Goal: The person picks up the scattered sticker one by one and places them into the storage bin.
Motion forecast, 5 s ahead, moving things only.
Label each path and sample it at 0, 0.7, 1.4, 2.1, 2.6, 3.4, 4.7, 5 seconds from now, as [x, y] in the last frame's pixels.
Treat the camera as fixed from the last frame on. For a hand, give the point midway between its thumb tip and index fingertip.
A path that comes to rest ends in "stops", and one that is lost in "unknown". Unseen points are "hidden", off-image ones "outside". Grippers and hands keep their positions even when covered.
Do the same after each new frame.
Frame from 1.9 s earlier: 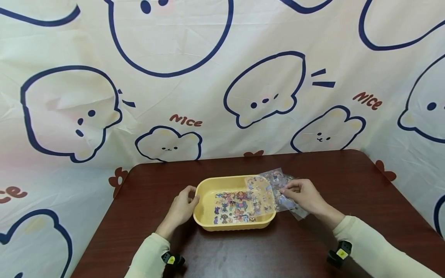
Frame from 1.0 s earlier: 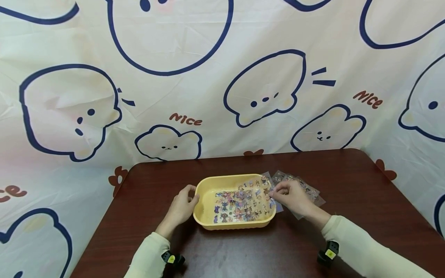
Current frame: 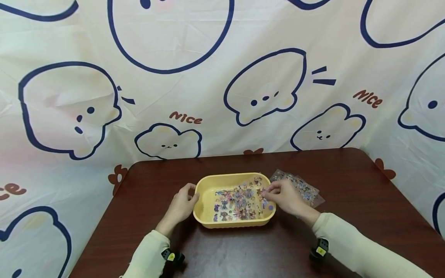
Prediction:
clear cartoon sticker sheet: [249, 199] [244, 202] [243, 202] [237, 206] stops
right hand: [258, 194] [255, 195] [252, 196] [254, 195] [257, 192] [263, 188] [276, 184] [278, 184]

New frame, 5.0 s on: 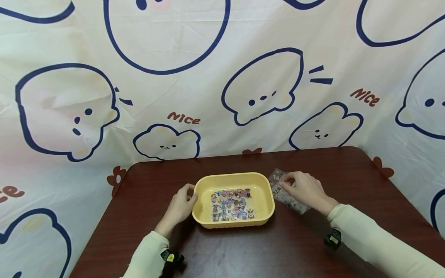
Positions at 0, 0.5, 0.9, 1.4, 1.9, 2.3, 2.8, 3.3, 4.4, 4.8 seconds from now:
right hand: [277, 183] [281, 184] [282, 184] [285, 184] [287, 182] [288, 182] [294, 187] [296, 188] [295, 187] [295, 183]

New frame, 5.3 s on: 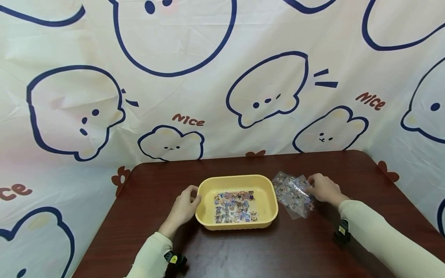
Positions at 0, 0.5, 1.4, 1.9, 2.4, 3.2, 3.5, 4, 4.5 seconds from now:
clear cartoon sticker sheet: [298, 196] [302, 198] [303, 194] [305, 188] [306, 182] [300, 179] [297, 179] [291, 181] [285, 184]
right hand: [302, 188] [305, 191] [309, 189] [312, 184] [313, 177] [309, 174] [306, 173] [299, 176] [292, 178]

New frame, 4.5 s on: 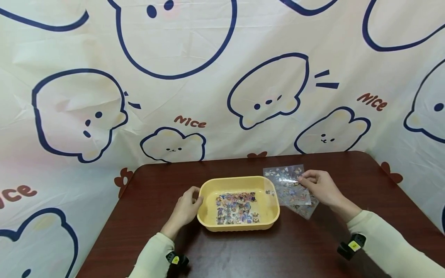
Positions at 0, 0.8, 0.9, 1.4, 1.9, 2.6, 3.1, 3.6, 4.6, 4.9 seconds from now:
clear cartoon sticker sheet: [286, 185] [275, 190] [274, 191] [268, 192] [265, 194] [259, 195] [256, 197] [252, 200] [249, 204] [249, 205]
right hand: [294, 179] [282, 184] [282, 185] [275, 186] [271, 187] [266, 188] [262, 190] [258, 193] stops

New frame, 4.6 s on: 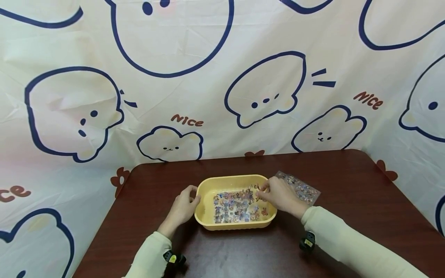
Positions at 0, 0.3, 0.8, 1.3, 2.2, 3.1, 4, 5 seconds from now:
right hand: [254, 193] [255, 192] [254, 192] [253, 192] [260, 186] [270, 186] [277, 185] [284, 185]

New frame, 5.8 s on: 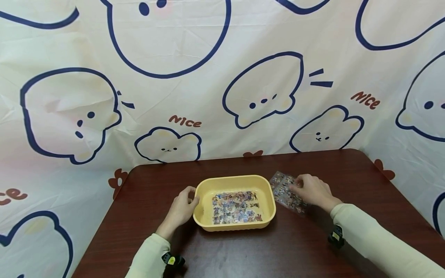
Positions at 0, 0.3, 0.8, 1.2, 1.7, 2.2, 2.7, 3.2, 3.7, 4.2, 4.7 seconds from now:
right hand: [288, 185] [290, 186] [293, 187] stops

